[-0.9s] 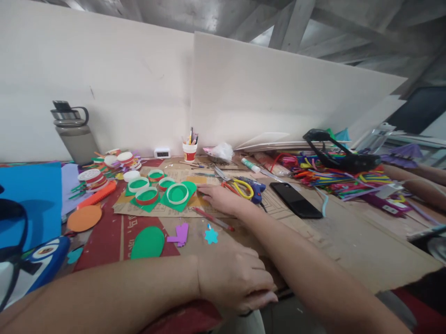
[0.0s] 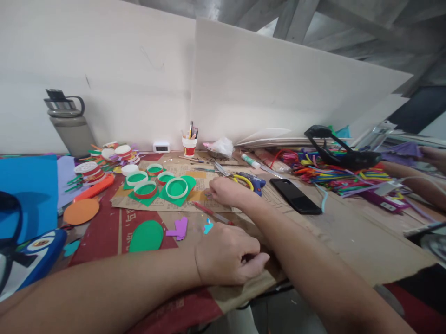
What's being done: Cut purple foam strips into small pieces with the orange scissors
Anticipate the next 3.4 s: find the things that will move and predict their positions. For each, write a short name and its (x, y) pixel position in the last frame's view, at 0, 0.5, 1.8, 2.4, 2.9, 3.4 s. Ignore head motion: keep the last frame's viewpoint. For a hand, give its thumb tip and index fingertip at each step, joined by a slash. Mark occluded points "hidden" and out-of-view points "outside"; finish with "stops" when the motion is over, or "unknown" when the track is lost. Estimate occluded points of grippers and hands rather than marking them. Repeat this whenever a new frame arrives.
left hand: (268, 259)/(246, 264) (261, 242)/(243, 252) (236, 214)/(236, 226) (263, 268)/(244, 269) stops
right hand: (214, 191)/(214, 193) (207, 201)/(210, 197) (222, 225)/(213, 227) (209, 194)/(206, 199) (206, 195)/(202, 196) (211, 190)/(209, 194)

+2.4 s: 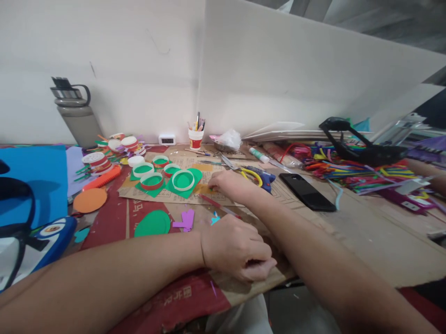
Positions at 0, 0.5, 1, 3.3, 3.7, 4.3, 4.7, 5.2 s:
small purple foam pieces: (180, 225) (180, 225) (180, 225) (180, 225) (181, 219) (183, 220) (183, 218) (180, 215)
stack of purple foam strips: (187, 219) (187, 219) (187, 219) (187, 219) (185, 221) (186, 220) (184, 217) (179, 213)
right hand: (215, 187)/(212, 191) (212, 187)/(208, 188) (218, 182)/(215, 186) (180, 225)/(193, 225) (181, 221)/(185, 221) (182, 229)/(188, 215) (182, 230)/(184, 213) (182, 224)/(175, 215)

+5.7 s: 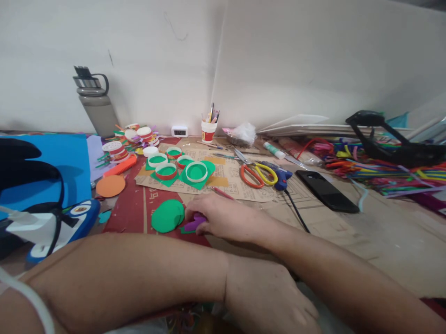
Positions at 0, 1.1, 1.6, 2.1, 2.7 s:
small purple foam pieces: (194, 225) (199, 207) (198, 210) (197, 213) (193, 184)
stack of purple foam strips: (196, 223) (201, 206) (199, 209) (198, 212) (193, 183)
green foam strips: (188, 230) (194, 213) (193, 215) (192, 218) (185, 189)
right hand: (198, 232)/(189, 226) (203, 217)/(202, 212) unknown

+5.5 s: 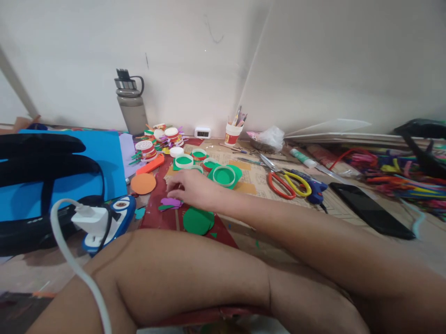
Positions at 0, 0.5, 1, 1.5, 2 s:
right hand: (171, 195)/(172, 197) (256, 222)/(249, 216) (275, 230)/(265, 224) (281, 226)/(269, 224) (280, 225)/(270, 221)

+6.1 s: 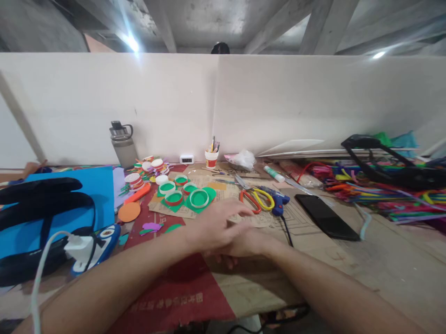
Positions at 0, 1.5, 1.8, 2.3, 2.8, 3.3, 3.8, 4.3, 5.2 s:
green foam square with white ring: (199, 199) (216, 195) (229, 180) (193, 177) (167, 173) (165, 174) (184, 182) (184, 187) (183, 183)
paper cup ring with green foam disc: hidden hidden (207, 195) (207, 195) (207, 194) (209, 187) (203, 171) (189, 179) (185, 179)
left hand: (249, 223)/(254, 219) (208, 190)/(204, 184) (197, 178)/(197, 182) (190, 175)/(190, 176) (163, 169)/(164, 173) (163, 169)/(163, 174) (184, 177)/(184, 180) (184, 176)/(188, 178) (190, 181)/(188, 180)

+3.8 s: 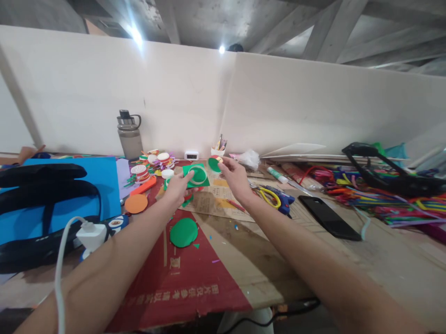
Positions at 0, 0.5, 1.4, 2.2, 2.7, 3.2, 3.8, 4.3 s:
green foam square with white ring: (196, 175) (196, 180) (196, 175) (204, 172) (222, 167) (221, 172) (220, 177) hidden
paper cup ring with green foam disc: (215, 165) (202, 172) (198, 172) (206, 172) (223, 165) (221, 170) (219, 175) hidden
paper cup ring with green foam disc: (197, 185) (197, 185) (197, 185) (197, 185) (197, 185) (197, 185) (199, 181) (202, 170)
left hand: (195, 170)/(194, 173) (195, 170)/(199, 171) (202, 174)/(199, 173) (209, 176)/(205, 170) (183, 162)/(182, 165) (168, 163)/(167, 165) (171, 165)/(170, 167) (197, 170)/(196, 170)
right hand: (219, 164)/(216, 160) (207, 178)/(201, 173) (205, 182)/(199, 181) (217, 174)/(218, 172) (225, 165)/(224, 166) unknown

